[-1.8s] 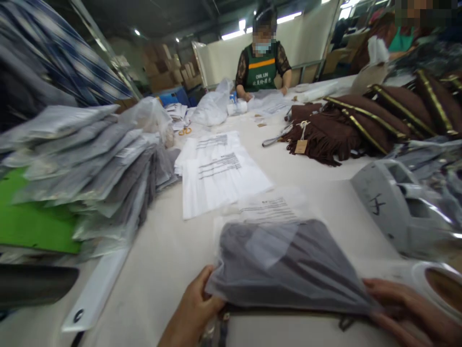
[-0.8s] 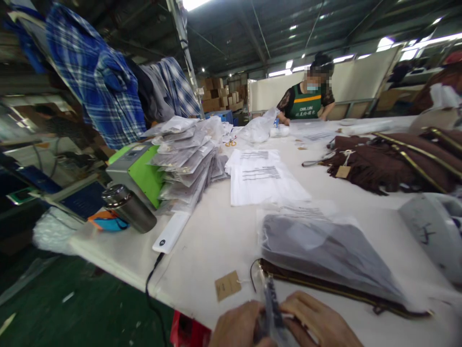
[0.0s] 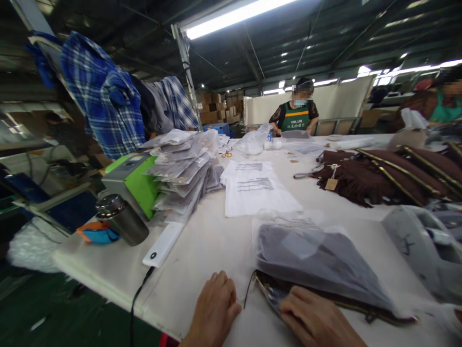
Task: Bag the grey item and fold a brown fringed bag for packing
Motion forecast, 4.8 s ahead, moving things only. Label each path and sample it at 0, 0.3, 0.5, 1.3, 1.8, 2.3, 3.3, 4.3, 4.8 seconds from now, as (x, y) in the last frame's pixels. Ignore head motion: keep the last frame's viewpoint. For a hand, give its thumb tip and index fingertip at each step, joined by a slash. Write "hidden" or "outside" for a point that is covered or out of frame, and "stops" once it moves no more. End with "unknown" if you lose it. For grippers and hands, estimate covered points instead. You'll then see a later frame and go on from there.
brown fringed clutch bag: (318, 270) (315, 266) (313, 263) (318, 268) (317, 267) (318, 268) (319, 268) (314, 261) (315, 260)
left hand: (230, 305)/(235, 303) (231, 304)/(235, 297) (235, 296)/(239, 291) (267, 276)/(269, 280) (275, 274)/(278, 277) unknown
right hand: (285, 309)/(286, 320) (256, 282)/(246, 279) (260, 271)/(256, 279) (286, 263)/(286, 271) (285, 261)/(283, 269) (287, 273)/(288, 282) (287, 271)/(288, 280) (290, 269)/(288, 276) (291, 276)/(289, 282)

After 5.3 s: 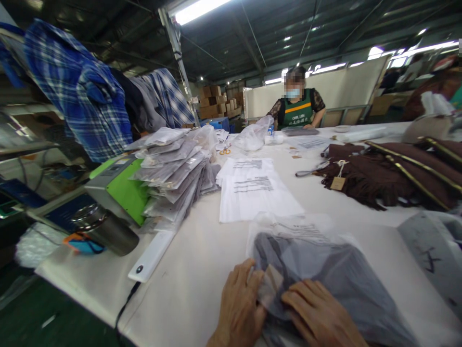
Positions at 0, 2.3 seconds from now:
translucent printed plastic bag: (313, 272) (294, 290)
brown fringed clutch bag: (315, 283) (296, 297)
left hand: (257, 295)/(264, 276) outside
right hand: (290, 306)/(288, 310) outside

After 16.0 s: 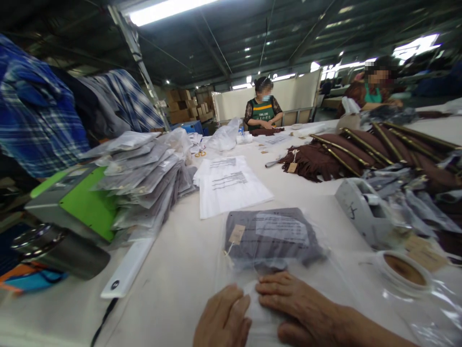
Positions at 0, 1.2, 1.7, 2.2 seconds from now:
translucent printed plastic bag: (271, 256) (274, 258) (276, 247) (273, 242)

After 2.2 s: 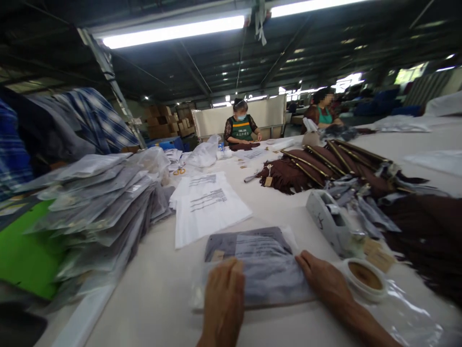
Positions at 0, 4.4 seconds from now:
left hand: (236, 278)/(238, 263) (265, 286)/(259, 269)
right hand: (298, 259)/(301, 267) (277, 251)/(283, 254)

